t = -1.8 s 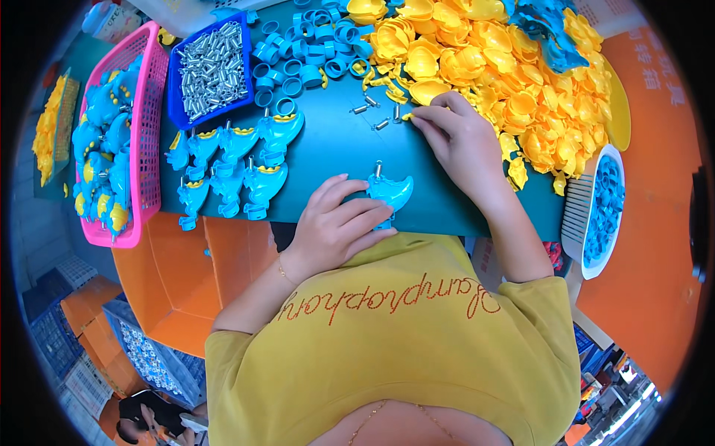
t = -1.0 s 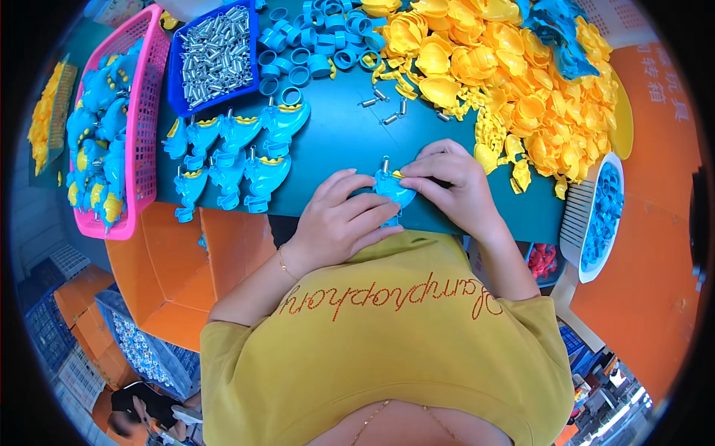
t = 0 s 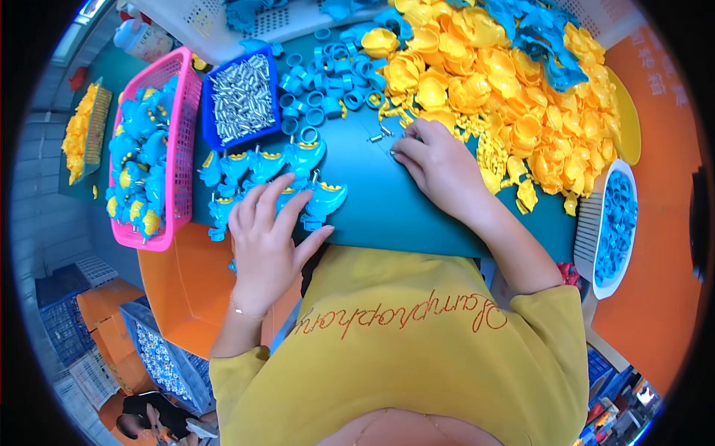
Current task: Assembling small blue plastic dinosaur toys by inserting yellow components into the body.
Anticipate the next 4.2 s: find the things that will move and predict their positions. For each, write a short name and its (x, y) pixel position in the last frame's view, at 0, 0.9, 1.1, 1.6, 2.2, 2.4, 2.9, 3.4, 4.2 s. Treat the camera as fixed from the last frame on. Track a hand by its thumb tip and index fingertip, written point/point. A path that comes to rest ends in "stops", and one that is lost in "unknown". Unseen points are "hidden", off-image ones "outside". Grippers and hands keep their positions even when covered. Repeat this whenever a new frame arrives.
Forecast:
small metal spring: (409, 147) (434, 137) (433, 138) (413, 193) (409, 186) (408, 185) (405, 183) (401, 181) (400, 180)
small metal spring: (443, 146) (443, 146) (443, 146) (443, 146) (443, 146) (443, 146) (442, 145) (442, 166) (442, 166)
left hand: (319, 226)/(303, 199) (315, 53)/(337, 39) (399, 233)/(419, 222) (401, 246)/(409, 228) (396, 239)/(413, 221) unknown
right hand: (400, 159)/(399, 149) (430, 149)/(428, 139) (440, 141)/(436, 133) (423, 183)/(415, 182) (412, 181)/(408, 184) (407, 183)/(406, 185) (448, 155)/(448, 145) (462, 152)/(463, 143) (471, 153)/(472, 142)

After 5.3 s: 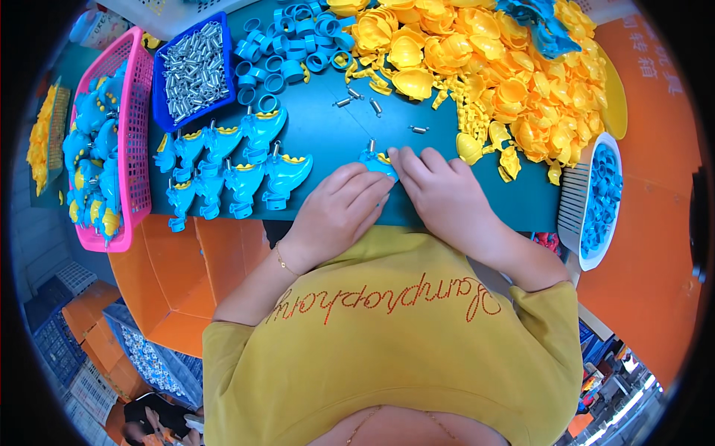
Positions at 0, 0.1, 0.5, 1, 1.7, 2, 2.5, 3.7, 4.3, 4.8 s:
blue plastic dinosaur body: (378, 165) (378, 165) (361, 147) (303, 120) stops
small metal spring: (371, 146) (370, 146) (352, 127) (291, 99) stops
small yellow spike strip: (383, 158) (382, 158) (368, 139) (308, 107) stops
small metal spring: (419, 129) (419, 129) (419, 129) (419, 129) (417, 128) (416, 134) hidden (380, 165) stops
left hand: (379, 202)/(391, 181) (378, 201)/(391, 181) (359, 178)/(371, 158) (302, 115)/(281, 87) outside (352, 201)/(376, 192) (384, 227)/(384, 199) (390, 231)/(385, 207) (390, 228)/(387, 204) (394, 226)/(389, 202)
right hand: (415, 184)/(394, 153) (416, 182)/(395, 149) (408, 171)/(380, 143) (397, 172)/(387, 151) (416, 141)/(420, 128) (416, 141)/(419, 130) (388, 166)/(385, 168) (394, 145)/(394, 130) (439, 121)/(441, 107) (444, 124)/(438, 108)

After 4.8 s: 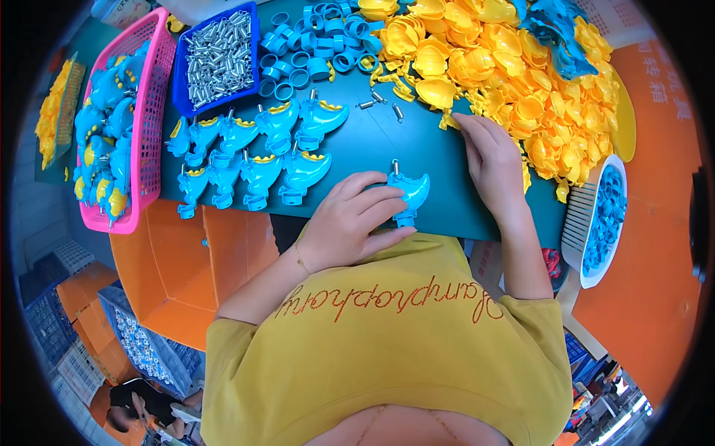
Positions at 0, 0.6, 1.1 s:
small yellow spike strip: (452, 122) (414, 168) (406, 173)
right hand: (461, 135)/(456, 119) (428, 174)/(423, 164) (417, 181)/(413, 170)

